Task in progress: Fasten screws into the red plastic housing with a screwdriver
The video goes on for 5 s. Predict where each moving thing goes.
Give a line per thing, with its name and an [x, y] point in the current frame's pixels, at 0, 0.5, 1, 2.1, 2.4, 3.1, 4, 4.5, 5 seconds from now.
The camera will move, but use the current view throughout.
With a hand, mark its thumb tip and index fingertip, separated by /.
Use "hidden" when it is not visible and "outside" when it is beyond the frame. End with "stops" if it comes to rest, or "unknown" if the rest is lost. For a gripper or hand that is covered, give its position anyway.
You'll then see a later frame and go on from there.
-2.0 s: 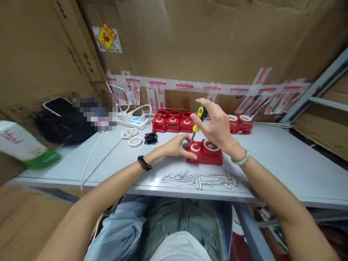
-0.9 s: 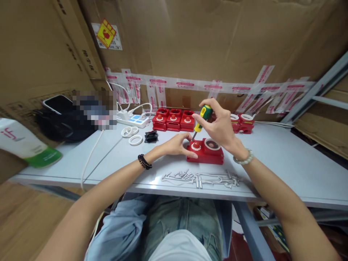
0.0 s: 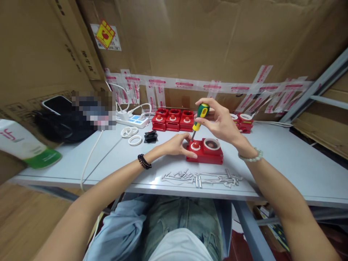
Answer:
green and yellow screwdriver: [198, 123] [198, 122] [204, 117] [182, 151] [200, 135] [217, 125] [212, 128] [209, 130] [209, 131]
small silver screw: hidden hidden hidden [164, 177] [175, 160] [194, 147] stops
right hand: [196, 120]/[196, 106] [194, 117]/[198, 105] [200, 119]/[209, 104] [177, 152]/[184, 134] [196, 132]/[209, 117] [211, 119]/[224, 107] [205, 126]/[216, 113] [201, 129]/[212, 115] [201, 131]/[212, 116]

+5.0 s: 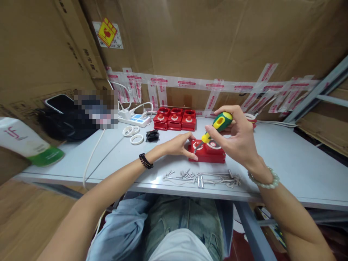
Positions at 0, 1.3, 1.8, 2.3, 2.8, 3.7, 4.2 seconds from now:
green and yellow screwdriver: [212, 131] [204, 129] stops
right hand: [204, 131]/[214, 116] [202, 125]/[198, 106] [200, 127]/[195, 105] [198, 127]/[199, 107] [198, 127]/[202, 109] [195, 126]/[201, 109] [199, 125]/[198, 106]

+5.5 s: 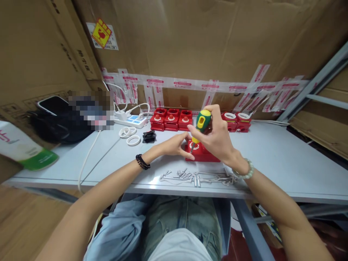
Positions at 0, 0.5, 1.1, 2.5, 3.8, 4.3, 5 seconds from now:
green and yellow screwdriver: [199, 131] [199, 130] [200, 132] [223, 165] [223, 136] [217, 138] [209, 140]
red plastic housing with white ring: [203, 152] [204, 151] [203, 151] [185, 148] stops
left hand: [194, 160]/[193, 142] [194, 160]/[192, 143] [194, 159]/[194, 141] [175, 158]/[174, 142] [190, 126]/[189, 134] [191, 131]/[195, 129] [194, 145]/[196, 138]
right hand: [191, 126]/[198, 110] [190, 130]/[200, 115] [194, 133]/[198, 117] [225, 171]/[228, 176] [222, 143]/[228, 141] unknown

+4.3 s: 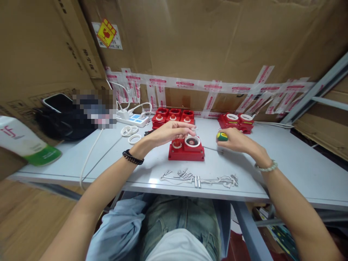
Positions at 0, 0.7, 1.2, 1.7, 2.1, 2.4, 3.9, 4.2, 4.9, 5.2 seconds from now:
green and yellow screwdriver: [218, 139] [210, 141] [220, 144] [218, 146] [231, 138] [247, 133] [235, 131] [240, 124] [223, 131] [217, 134]
red plastic housing with white ring: [186, 150] [186, 150] [182, 152] [181, 153] [181, 153] [181, 153] [181, 153] [181, 152] [170, 141] [170, 142]
small silver screw: hidden hidden hidden hidden [197, 137] [195, 137] [195, 133] [204, 130] [198, 140] [192, 142]
left hand: [192, 131]/[197, 129] [196, 145]/[197, 138] [203, 144]/[204, 140] [205, 144]/[207, 144] [197, 132]/[199, 131] [196, 131]/[192, 133] [199, 132]/[195, 131] [195, 154]/[195, 128] [174, 146]/[179, 129] [174, 145]/[179, 130]

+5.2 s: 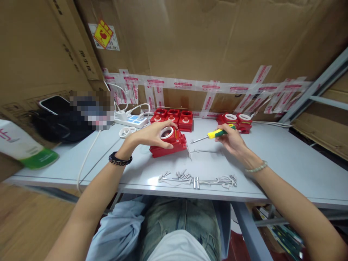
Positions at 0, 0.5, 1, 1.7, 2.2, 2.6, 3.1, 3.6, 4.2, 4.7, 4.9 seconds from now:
green and yellow screwdriver: [216, 134] [214, 135] [208, 141] [206, 144] [207, 145] [207, 145] [207, 146] stops
small silver screw: [191, 143] [188, 145] [185, 150] hidden hidden hidden hidden hidden hidden hidden hidden
left hand: [173, 146]/[177, 131] [173, 147]/[177, 131] [175, 149]/[179, 134] [180, 153]/[184, 147] [179, 153]/[184, 148] stops
right hand: [217, 127]/[219, 129] [215, 128]/[217, 129] [207, 137]/[212, 136] [208, 140]/[214, 142] [208, 141]/[214, 142] [207, 137]/[215, 142] [210, 147]/[211, 145] [210, 146]/[210, 147] [210, 151]/[213, 146] [210, 148]/[212, 147] [207, 141]/[217, 151]

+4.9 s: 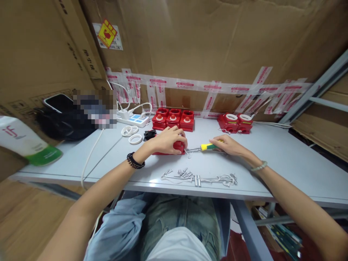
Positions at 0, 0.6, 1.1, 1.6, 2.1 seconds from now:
green and yellow screwdriver: [208, 147] [208, 147] [207, 146] [207, 145] [228, 133]
right hand: [209, 140]/[218, 150] [209, 144]/[214, 150] [208, 146]/[211, 145] [205, 139]/[209, 143] [229, 132]/[231, 131]

